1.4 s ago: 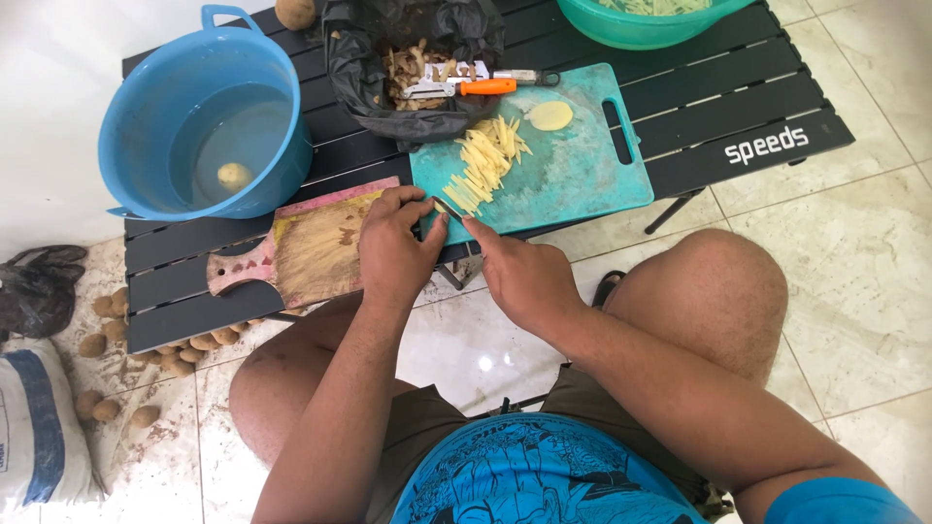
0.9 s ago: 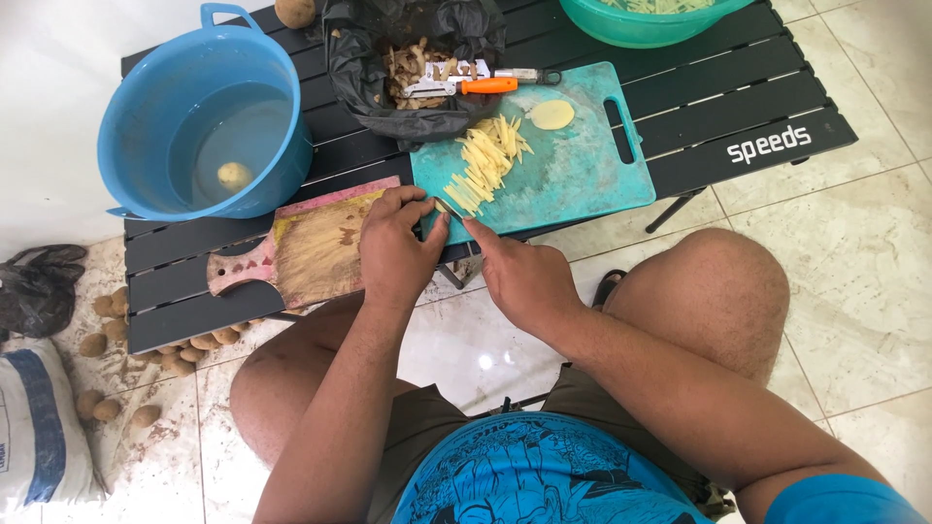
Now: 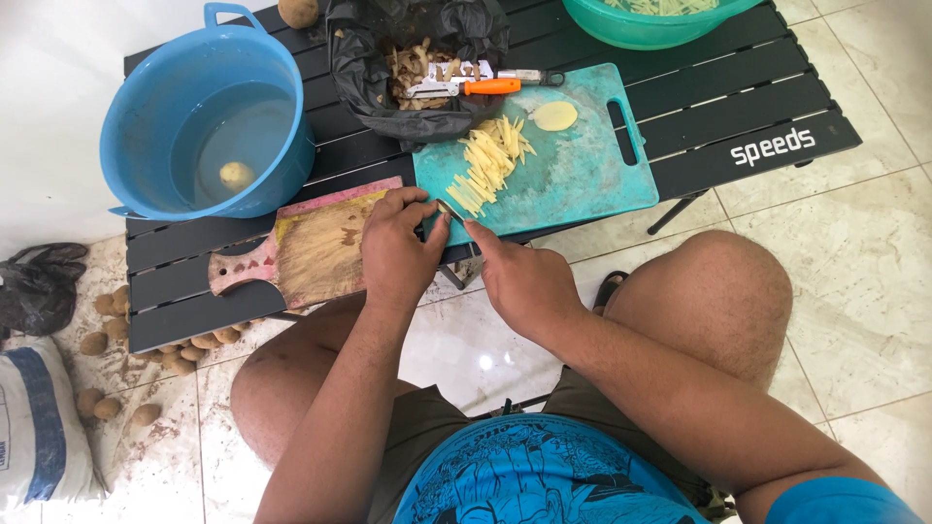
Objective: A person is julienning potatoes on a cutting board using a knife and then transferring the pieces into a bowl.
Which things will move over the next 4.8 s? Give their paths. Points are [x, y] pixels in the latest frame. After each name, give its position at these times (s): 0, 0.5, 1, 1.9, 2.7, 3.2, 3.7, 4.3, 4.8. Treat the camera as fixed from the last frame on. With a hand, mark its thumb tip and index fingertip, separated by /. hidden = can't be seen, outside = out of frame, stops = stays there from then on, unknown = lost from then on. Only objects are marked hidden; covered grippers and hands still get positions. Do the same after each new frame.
right hand: [492, 261]/[473, 225] [480, 262]/[462, 222] [485, 254]/[466, 217] [494, 260]/[475, 222] [480, 246]/[467, 213] [493, 256]/[475, 224] [494, 259]/[475, 225] [485, 265]/[469, 229] [491, 246]/[474, 210]

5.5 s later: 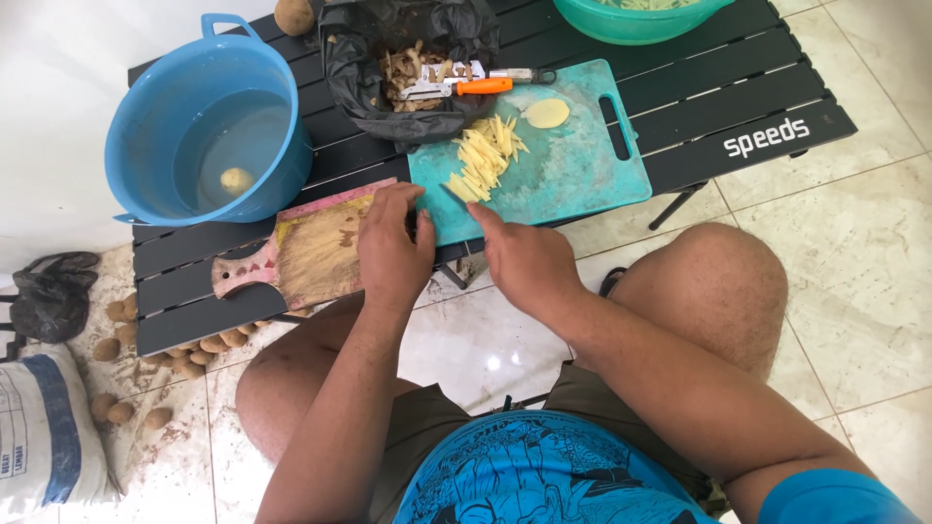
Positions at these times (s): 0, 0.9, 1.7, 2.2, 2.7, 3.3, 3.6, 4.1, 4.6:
small knife with yellow handle: [454, 196] [487, 202] [505, 213] [508, 217] [487, 207] [469, 187] [462, 188] stops
oval potato slice: [546, 112] [546, 112] [546, 112] [564, 120] [514, 85] [444, 195] stops
left hand: [420, 213]/[422, 193] [442, 225]/[453, 193] [479, 151]/[492, 146] [541, 123]/[548, 108] [505, 73]/[534, 49] [453, 206]/[441, 169] [454, 211]/[439, 183] stops
right hand: [494, 244]/[475, 210] [501, 221]/[493, 194] [520, 233]/[509, 216] [518, 227]/[501, 213] [511, 224]/[502, 216] [509, 233]/[489, 194] [502, 240]/[482, 198] [503, 245]/[484, 204] [494, 240]/[479, 203]

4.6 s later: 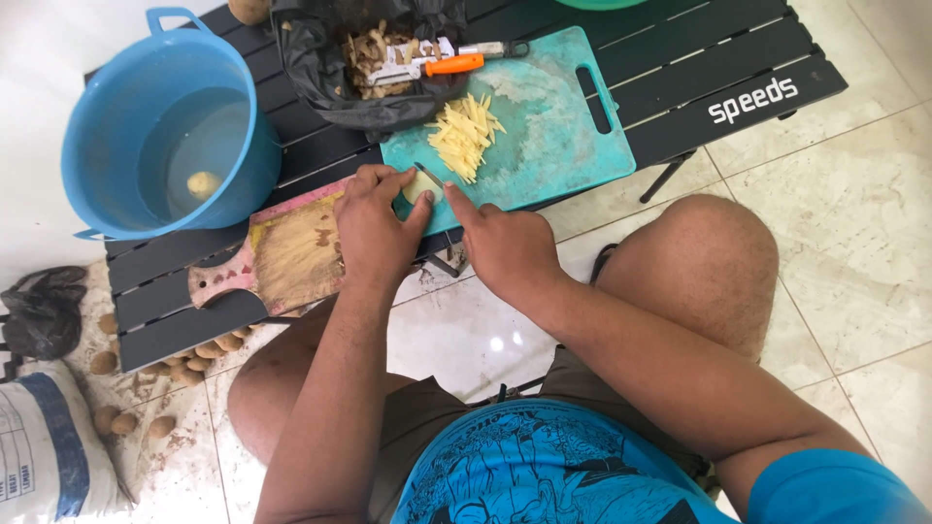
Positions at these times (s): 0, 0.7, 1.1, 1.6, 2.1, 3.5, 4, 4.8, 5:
small knife with yellow handle: [431, 176] [434, 183] [432, 184] [433, 187] [428, 187] [427, 189] [422, 182] [419, 185] [418, 191]

